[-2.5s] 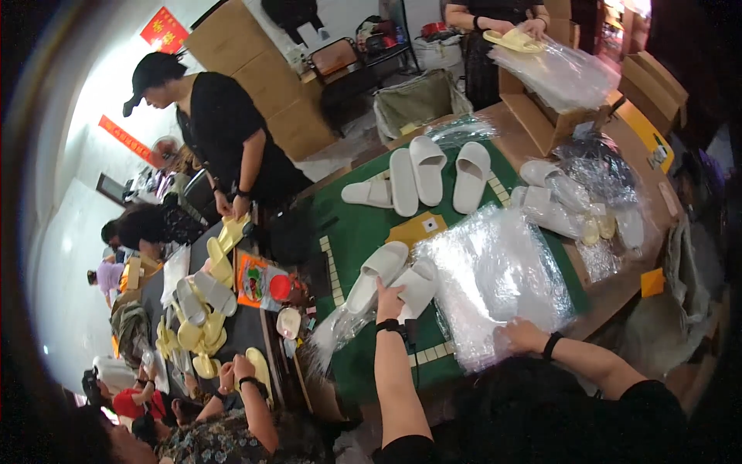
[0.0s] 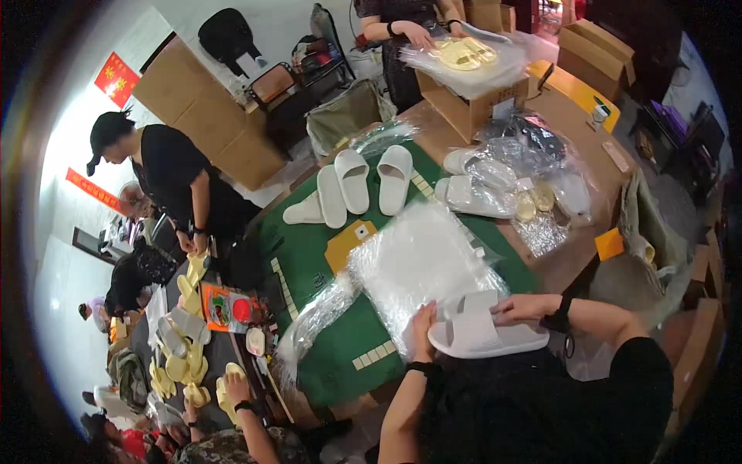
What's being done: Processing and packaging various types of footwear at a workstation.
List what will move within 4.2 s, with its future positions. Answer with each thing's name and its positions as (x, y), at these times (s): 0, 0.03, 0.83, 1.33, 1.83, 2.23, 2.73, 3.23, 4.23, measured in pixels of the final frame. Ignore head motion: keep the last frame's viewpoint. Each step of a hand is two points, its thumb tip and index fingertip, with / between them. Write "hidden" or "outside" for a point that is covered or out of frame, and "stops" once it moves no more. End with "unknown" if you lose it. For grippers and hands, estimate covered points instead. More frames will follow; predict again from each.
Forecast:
pair of white slippers: (487, 326) (487, 323) (482, 321) (497, 294) (492, 296) (494, 309) (476, 313) (498, 298) (489, 316)
left hand: (438, 315)/(437, 304) (436, 315)/(436, 303) (429, 304)/(431, 299) (444, 310)/(442, 293) (432, 301)/(428, 285) (423, 300)/(425, 290) (417, 295)/(425, 287) (422, 297)/(427, 289) (428, 295)/(429, 286)
right hand: (501, 325)/(491, 321) (501, 322)/(491, 317) (494, 320)/(487, 318) (490, 314)/(490, 298) (489, 313)/(485, 299) (497, 310)/(491, 305) (490, 306)/(486, 307) (496, 294)/(495, 293) (504, 310)/(500, 309)

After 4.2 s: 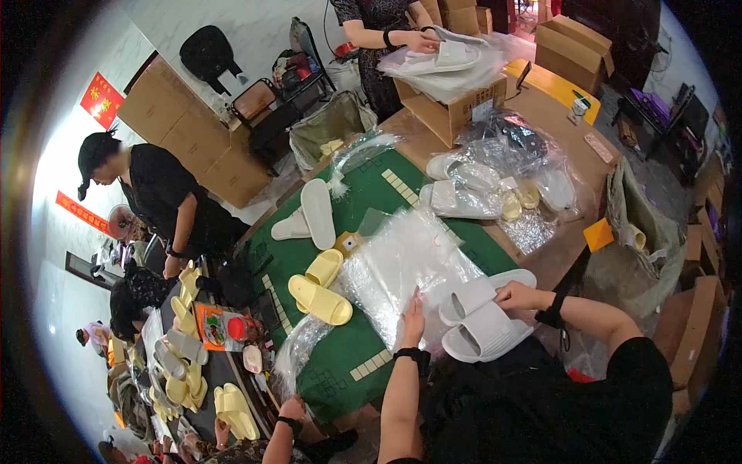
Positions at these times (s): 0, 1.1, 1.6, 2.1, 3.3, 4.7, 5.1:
pair of white slippers: (485, 314) (482, 301) (478, 305) (484, 282) (476, 285) (475, 295) (475, 294)
left hand: (423, 298)/(423, 290) (421, 314)/(413, 302) (418, 308)/(414, 293) (433, 317)/(428, 296) (413, 302)/(387, 293) (414, 306)/(410, 300) (400, 305)/(401, 296)
right hand: (499, 307)/(494, 307) (487, 312)/(486, 307) (486, 318)/(485, 313) (485, 307)/(483, 293) (476, 307)/(473, 288) (476, 312)/(471, 303) (475, 311)/(472, 303)

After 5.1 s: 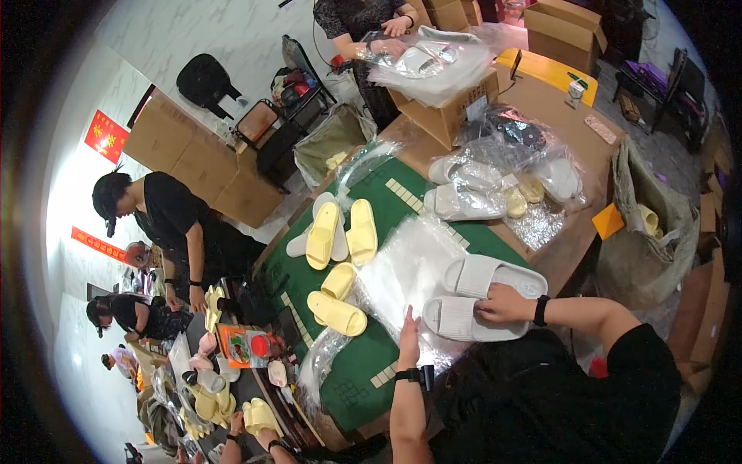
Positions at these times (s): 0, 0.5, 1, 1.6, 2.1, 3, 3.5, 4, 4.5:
pair of white slippers: (481, 298) (464, 308) (471, 299) (434, 281) (418, 287) (409, 309) (446, 302) (447, 301) (540, 235)
clear plastic bag: (415, 276) (415, 270) (420, 275) (424, 279) (414, 292) (407, 306) (446, 302) (451, 301) (545, 239)
pair of yellow slippers: (337, 300) (337, 300) (337, 300) (337, 300) (337, 300) (337, 300) (337, 299) (313, 300) (382, 269)
left hand: (409, 315)/(411, 306) (418, 318)/(420, 311) (428, 327)/(416, 306) (458, 320)/(457, 300) (447, 305)/(436, 284) (445, 295)/(431, 281) (363, 305)/(345, 302) (307, 296)/(296, 298) (379, 290)/(365, 286)
right hand: (483, 315)/(480, 307) (470, 313)/(473, 309) (462, 322)/(458, 312) (452, 317)/(443, 299) (425, 283)/(421, 274) (433, 278)/(436, 281) (488, 294)/(483, 294) (481, 290)/(476, 291) (593, 246)/(577, 233)

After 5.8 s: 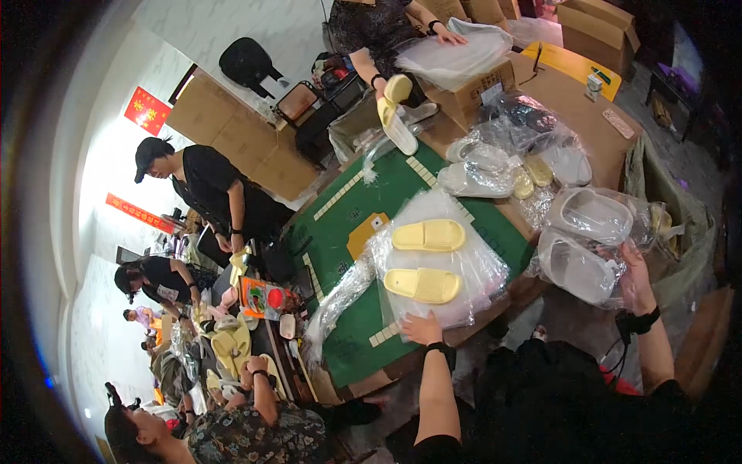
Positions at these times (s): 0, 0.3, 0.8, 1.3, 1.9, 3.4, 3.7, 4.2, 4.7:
pair of white slippers: (586, 244) (573, 253) (547, 267) (562, 274) (578, 282) (643, 264) hidden hidden hidden
clear plastic bag: (591, 246) (579, 256) (553, 270) (569, 278) (585, 283) (643, 264) hidden hidden hidden
bagged black slippers: (524, 118) (524, 118) (524, 118) (524, 118) (524, 118) (524, 118) (520, 119) (527, 118) (653, 153)
green woven sack: (672, 220) (672, 220) (672, 220) (672, 220) (672, 220) (664, 216) (669, 212) (670, 216) (652, 251)
left hand: (429, 309)/(410, 313) (435, 313)/(418, 313) (421, 309)/(420, 311) (426, 304)/(423, 306) (486, 297)/(484, 282) (622, 254)/(617, 245) (613, 248)/(609, 247) (623, 249)/(620, 243) (625, 234)/(619, 232)
right hand: (627, 243)/(617, 232) (616, 254)/(607, 241) (601, 273)/(595, 256) (606, 280)/(599, 265) (615, 291)/(610, 278) (601, 141)/(591, 130) (512, 131)/(532, 109) (549, 117)/(550, 119) (687, 197)/(685, 186)

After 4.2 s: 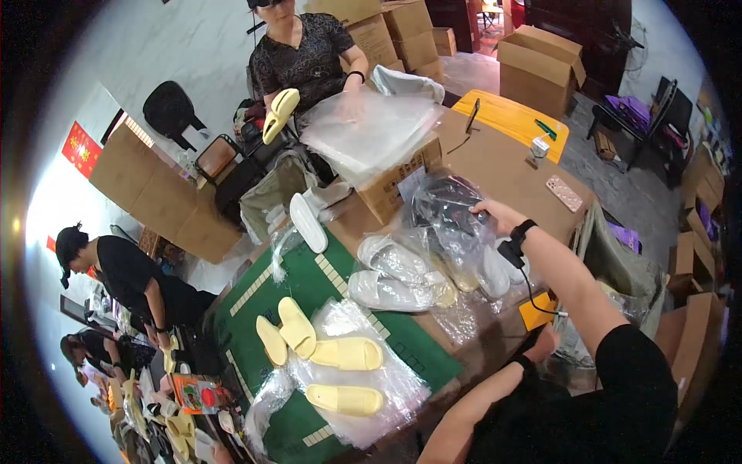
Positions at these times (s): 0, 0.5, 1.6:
bagged black slippers: (446, 211) (598, 224) (599, 310)
green woven sack: (614, 284) (593, 330) (600, 288)
right hand: (474, 213)/(475, 213) (638, 272)/(635, 258) (617, 290)/(616, 286)

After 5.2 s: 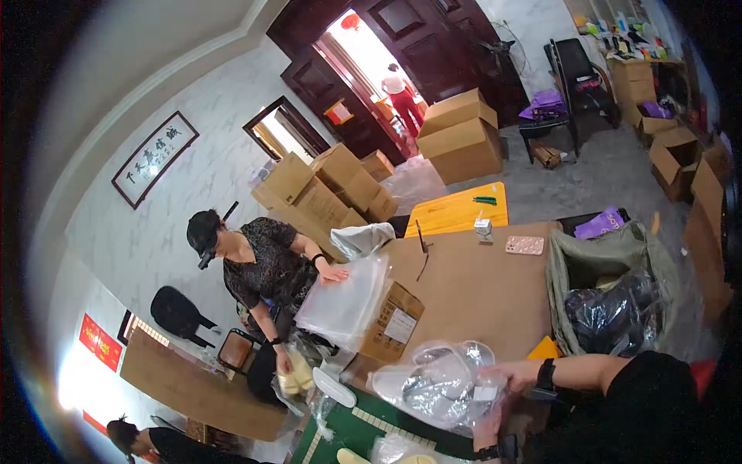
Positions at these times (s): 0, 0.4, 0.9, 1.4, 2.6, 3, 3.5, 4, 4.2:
bagged light grey slippers: (427, 386) (421, 336) (603, 287) (608, 285) (596, 289) (589, 299) (583, 311) (578, 303) (578, 303)
bagged light grey slippers: (470, 371) (486, 316) (626, 299) (633, 306) (634, 301) (629, 307) (615, 330) (612, 321) (612, 321)
green woven sack: (611, 284) (611, 284) (611, 284) (622, 280) (602, 272) (598, 279) (599, 289) (593, 281) (595, 283)
left hand: (484, 387)/(488, 377) (473, 387)/(484, 372) (551, 343)/(546, 338) (551, 329)/(547, 335) (575, 296)/(561, 289) (562, 303)/(552, 304) (555, 313)/(547, 317) (561, 322)/(548, 309) (559, 344)/(537, 345)
right hand: (500, 391)/(478, 376) (492, 331)/(482, 316) (626, 306)/(615, 298) (637, 317)/(639, 295) (612, 229)/(611, 234) (585, 227)/(590, 240) (561, 233)/(569, 242) (550, 234)/(551, 241) (551, 231)/(553, 235)

